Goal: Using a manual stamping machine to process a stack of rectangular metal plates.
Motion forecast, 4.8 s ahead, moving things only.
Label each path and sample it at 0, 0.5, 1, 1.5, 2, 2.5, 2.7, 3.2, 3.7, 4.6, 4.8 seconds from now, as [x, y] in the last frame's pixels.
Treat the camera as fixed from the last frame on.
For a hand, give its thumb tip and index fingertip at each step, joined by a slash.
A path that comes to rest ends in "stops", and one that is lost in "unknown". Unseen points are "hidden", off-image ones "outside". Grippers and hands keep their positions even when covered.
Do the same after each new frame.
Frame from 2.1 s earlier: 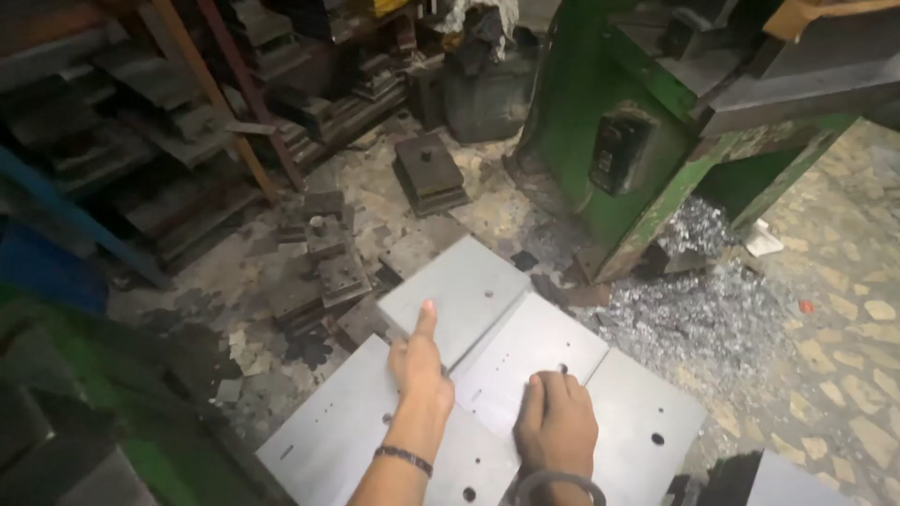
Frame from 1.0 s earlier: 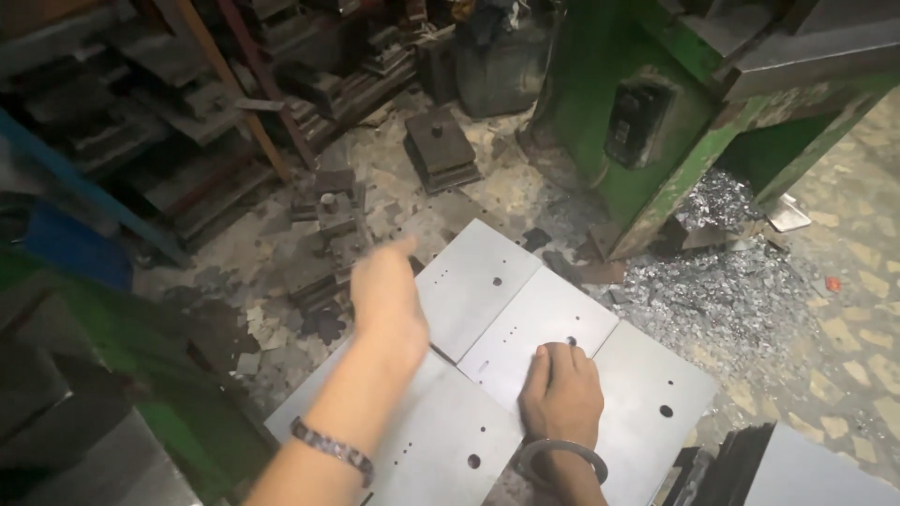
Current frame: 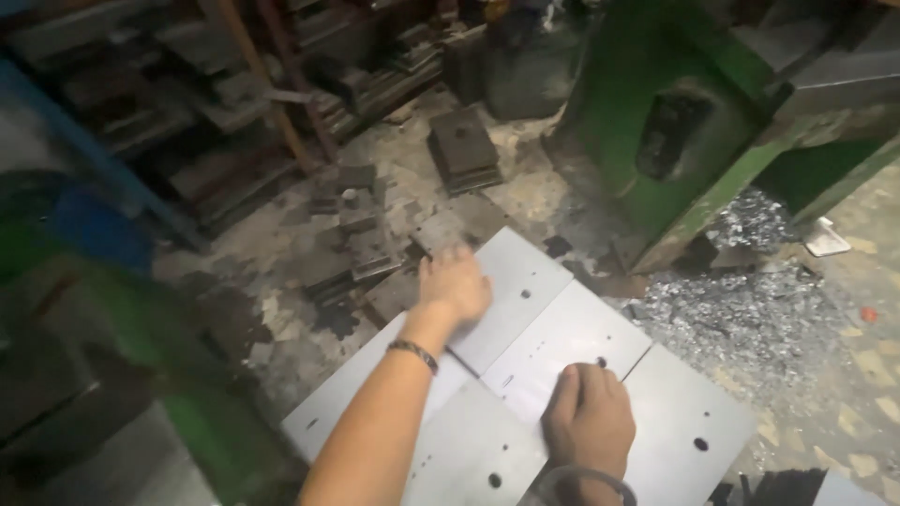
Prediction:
left hand: [487, 284]/[460, 249] outside outside outside outside outside outside outside outside outside outside
right hand: [566, 374]/[566, 377] [590, 356]/[590, 357] [415, 495]/[413, 486] outside outside outside outside outside outside outside outside

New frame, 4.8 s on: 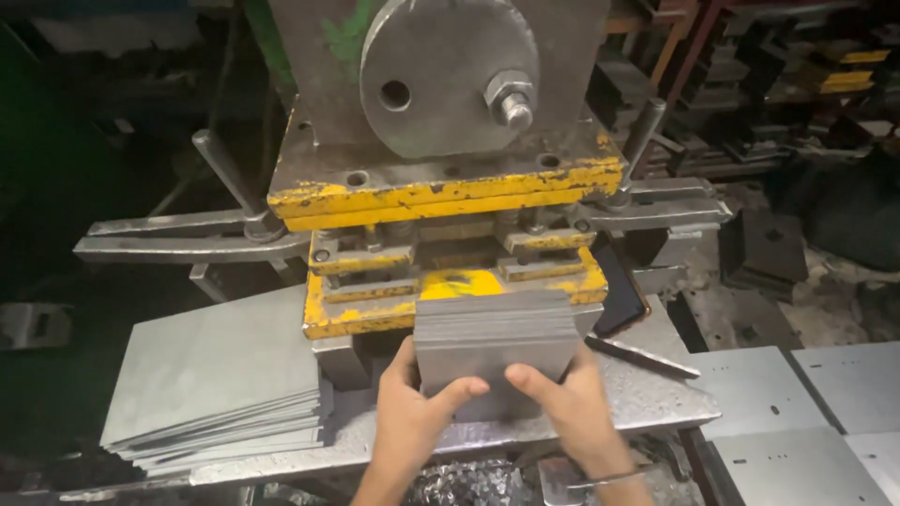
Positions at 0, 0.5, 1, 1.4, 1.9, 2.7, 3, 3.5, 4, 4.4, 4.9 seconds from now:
stack of punched metal plates: [496, 349] [498, 349] [495, 363] [500, 363] [504, 361] [508, 386] [493, 429] [480, 432] [480, 417] [483, 398] [481, 396]
left hand: [480, 387]/[452, 342] [474, 412]/[442, 323] [479, 411]/[460, 346] [482, 413]/[441, 321] [488, 396]/[441, 329] [483, 426]/[458, 378] [482, 471]/[446, 411] [466, 447]/[456, 456] [460, 484]/[455, 499] [429, 460]/[397, 444] [438, 452]/[419, 428]
right hand: [517, 372]/[528, 328] [556, 406]/[526, 354] [528, 405]/[538, 345] [538, 406]/[526, 352] [523, 391]/[524, 343] [509, 428]/[521, 401] [518, 470]/[534, 425] [512, 445]/[535, 445] [524, 473]/[523, 474] [560, 439]/[573, 434] [538, 457]/[546, 424]

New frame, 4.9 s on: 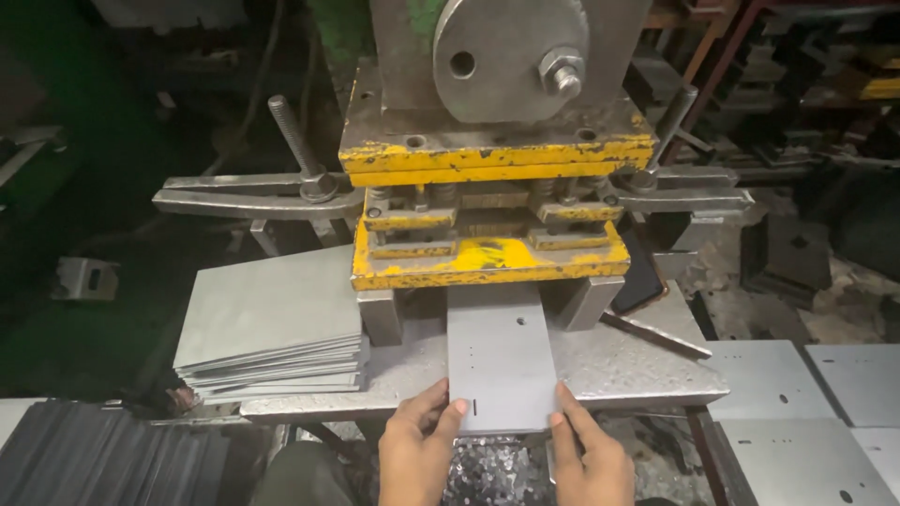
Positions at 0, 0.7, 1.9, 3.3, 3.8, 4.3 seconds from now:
stack of punched metal plates: [502, 360] [494, 362] [485, 368] [635, 434] outside [898, 462]
left hand: [460, 404]/[442, 384] [451, 389]/[445, 399] [442, 377]/[436, 399] unknown
right hand: [553, 418]/[562, 390] [535, 421]/[557, 391] [563, 431]/[561, 406] [656, 485]/[655, 485] outside [892, 469]/[868, 481]

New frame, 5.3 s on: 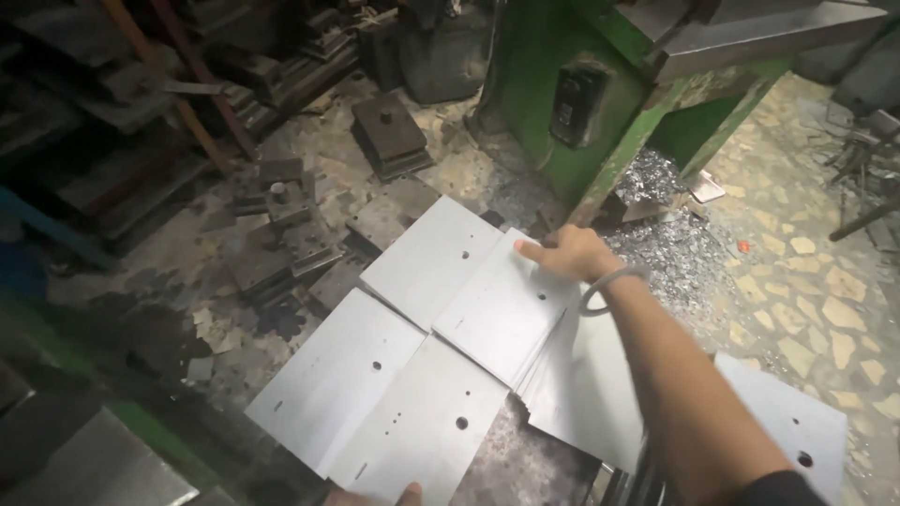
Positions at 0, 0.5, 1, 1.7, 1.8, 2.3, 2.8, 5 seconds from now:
pile of punched metal plates: [591, 387] [591, 387] [601, 369] [595, 360] [588, 354] [595, 346] [597, 345] [604, 344]
right hand: [523, 246]/[562, 246] [528, 264]/[559, 248] [576, 431]/[621, 338] [543, 415]/[601, 344] [532, 411]/[599, 352] [550, 404]/[617, 339] [550, 409]/[620, 338] [392, 282]/[399, 276]

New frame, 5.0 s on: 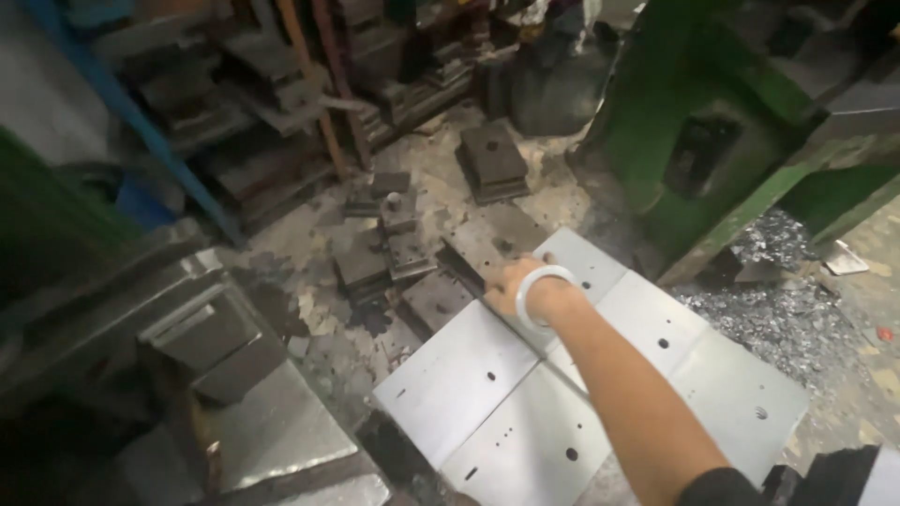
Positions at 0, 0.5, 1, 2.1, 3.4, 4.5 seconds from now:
stack of punched metal plates: hidden outside outside outside outside [691, 404]
right hand: [492, 298]/[495, 294] [504, 265]/[504, 262] [455, 475]/[452, 459] outside outside [708, 376]/[719, 404]

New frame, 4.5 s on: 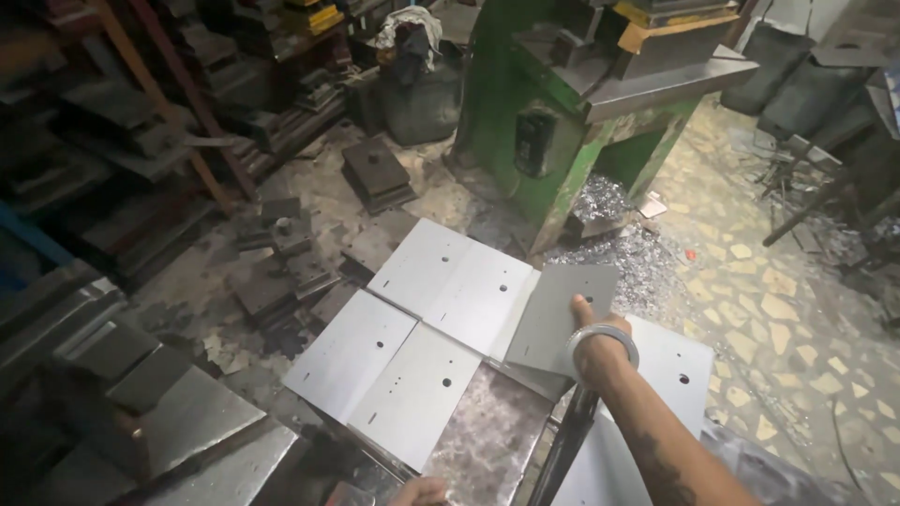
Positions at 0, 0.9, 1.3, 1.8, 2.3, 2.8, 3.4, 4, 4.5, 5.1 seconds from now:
stack of punched metal plates: [562, 320] [556, 329] [537, 344] [527, 342] [689, 412] [689, 412] [689, 412] [689, 412] [689, 412] hidden
left hand: [439, 494]/[442, 477] [520, 437]/[525, 444] [521, 371]/[535, 367] [500, 420]/[502, 433] outside outside outside outside outside outside
right hand: [576, 295]/[593, 319] [576, 215]/[592, 222] [549, 255]/[578, 274] [532, 260]/[543, 260] [389, 384]/[398, 384] outside/[271, 470] outside outside outside outside

